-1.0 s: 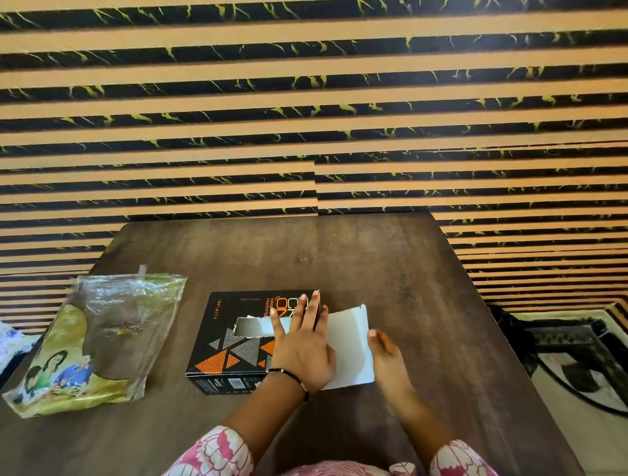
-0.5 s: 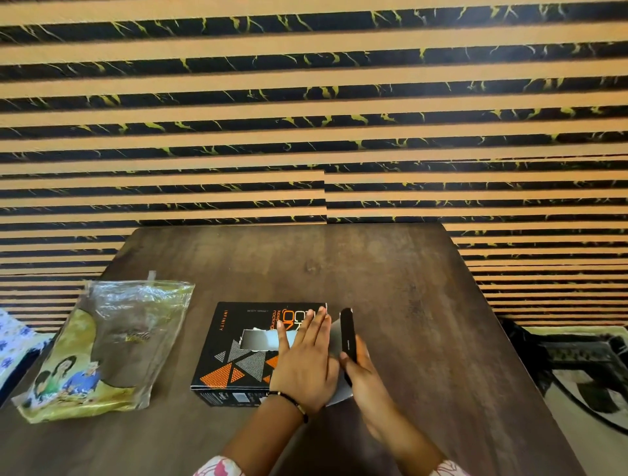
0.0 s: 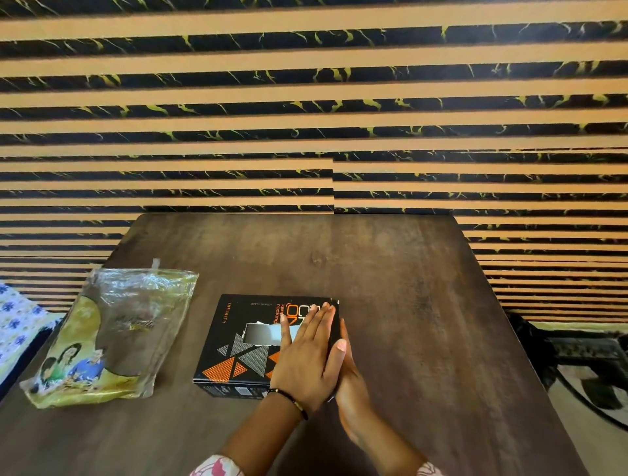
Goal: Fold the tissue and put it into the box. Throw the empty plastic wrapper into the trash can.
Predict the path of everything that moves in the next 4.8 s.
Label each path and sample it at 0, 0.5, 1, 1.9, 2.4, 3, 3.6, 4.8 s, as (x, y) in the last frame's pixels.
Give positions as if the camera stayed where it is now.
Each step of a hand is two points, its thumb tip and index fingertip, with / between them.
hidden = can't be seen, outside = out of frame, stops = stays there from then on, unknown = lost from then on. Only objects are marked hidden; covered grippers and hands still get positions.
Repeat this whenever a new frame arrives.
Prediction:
black and orange tissue box: (269, 345) (268, 345) (286, 321) (301, 222) stops
clear and gold plastic wrapper: (115, 337) (115, 337) (115, 337) (115, 337) (115, 337) (194, 336) (234, 334) (286, 375)
left hand: (339, 338)/(332, 299) (307, 335)/(307, 294) (270, 314)/(263, 287) (289, 204)/(281, 186) (255, 235)/(245, 214) (249, 352)/(231, 327) (198, 371)/(177, 344) (269, 392)/(268, 370)
right hand: (331, 347)/(330, 328) (313, 347)/(331, 313) (292, 304)/(311, 285) (304, 205)/(313, 186) (294, 239)/(307, 221) (294, 379)/(313, 355) (242, 389)/(253, 362) (272, 399)/(280, 374)

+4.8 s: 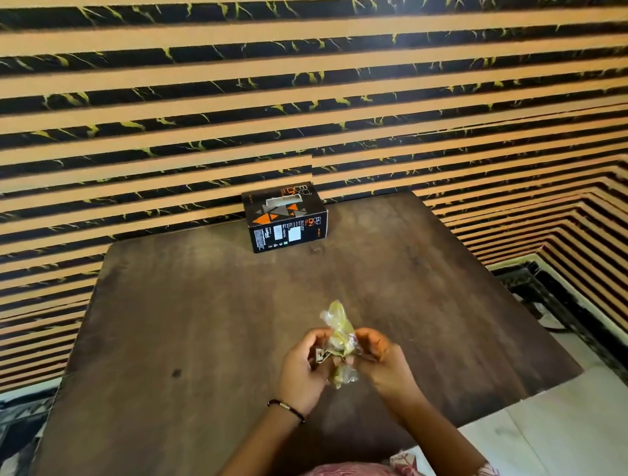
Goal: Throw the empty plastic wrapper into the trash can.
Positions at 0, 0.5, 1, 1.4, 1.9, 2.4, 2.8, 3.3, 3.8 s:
clear and gold plastic wrapper: (339, 344) (402, 353) (544, 384) outside outside (567, 276) (544, 268) (485, 294) hidden
left hand: (337, 358)/(337, 336) (418, 366)/(419, 344) (615, 403)/(612, 375) outside outside (621, 247)/(620, 245) (558, 238)/(556, 234) (483, 288)/(466, 286) (461, 304)/(452, 298)
right hand: (343, 362)/(343, 340) (435, 372)/(426, 351) outside outside outside outside/(624, 229) (586, 230)/(576, 227) (497, 268)/(495, 265) (462, 310)/(451, 305)

